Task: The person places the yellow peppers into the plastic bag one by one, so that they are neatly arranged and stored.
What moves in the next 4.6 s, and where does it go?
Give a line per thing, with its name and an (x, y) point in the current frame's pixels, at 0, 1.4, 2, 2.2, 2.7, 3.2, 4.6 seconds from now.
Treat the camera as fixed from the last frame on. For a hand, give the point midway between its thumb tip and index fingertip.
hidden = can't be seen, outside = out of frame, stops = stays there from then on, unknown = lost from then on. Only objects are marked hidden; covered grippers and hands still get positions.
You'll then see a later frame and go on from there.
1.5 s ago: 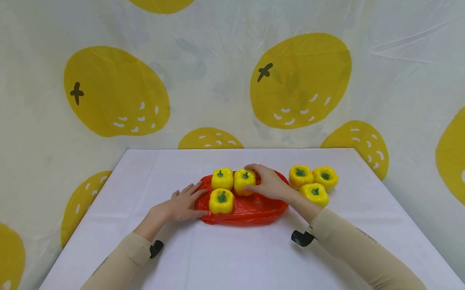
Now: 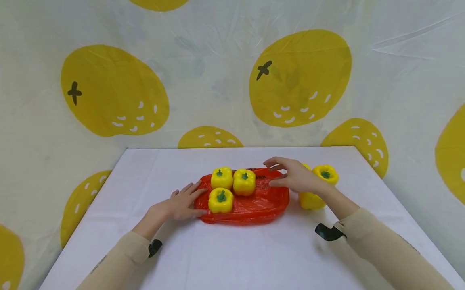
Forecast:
right hand: (271, 175) (335, 165) (335, 172) (334, 173) (333, 175) (332, 176) (339, 168)

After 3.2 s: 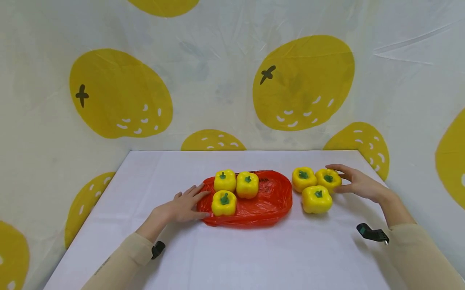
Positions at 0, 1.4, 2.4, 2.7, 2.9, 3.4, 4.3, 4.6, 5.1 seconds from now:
yellow bell pepper: (328, 180) (334, 172) (325, 159) (315, 159) (309, 162) (296, 169) (274, 188) (269, 194) (261, 201)
right hand: (335, 180) (342, 172) (332, 158) (322, 159) (316, 161) (302, 170) (279, 189) (274, 195) (266, 201)

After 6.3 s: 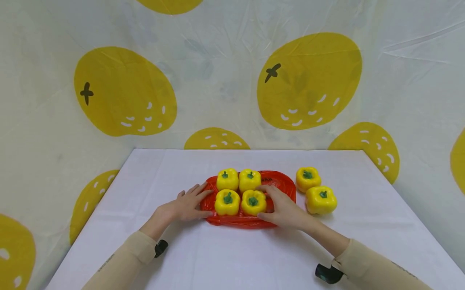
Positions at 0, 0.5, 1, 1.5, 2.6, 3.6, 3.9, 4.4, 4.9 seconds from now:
right hand: (261, 203) (261, 202) (264, 201) (278, 193) (321, 184) (326, 192) (327, 195) stops

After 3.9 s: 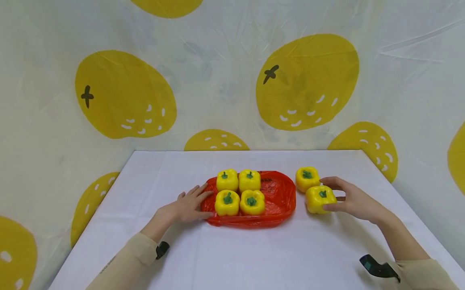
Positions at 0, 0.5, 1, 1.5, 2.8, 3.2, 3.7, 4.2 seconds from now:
yellow bell pepper: (320, 199) (321, 199) (323, 198) (320, 192) (287, 178) (282, 176) (277, 179) (275, 181)
right hand: (326, 195) (326, 198) (328, 196) (325, 189) (293, 176) (289, 173) (285, 176) (282, 177)

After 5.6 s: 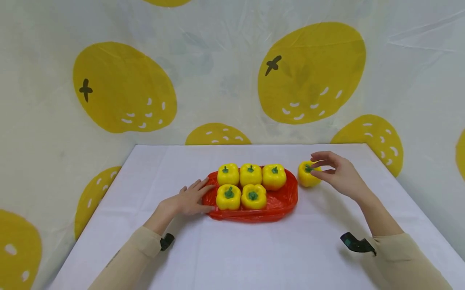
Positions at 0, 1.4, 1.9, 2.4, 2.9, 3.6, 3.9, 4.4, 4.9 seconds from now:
yellow bell pepper: (309, 174) (310, 174) (311, 169) (308, 168) (300, 174) (293, 183) (287, 189) (281, 195) (280, 196)
right hand: (317, 165) (318, 171) (319, 166) (316, 166) (306, 171) (298, 180) (292, 186) (287, 193) (286, 195)

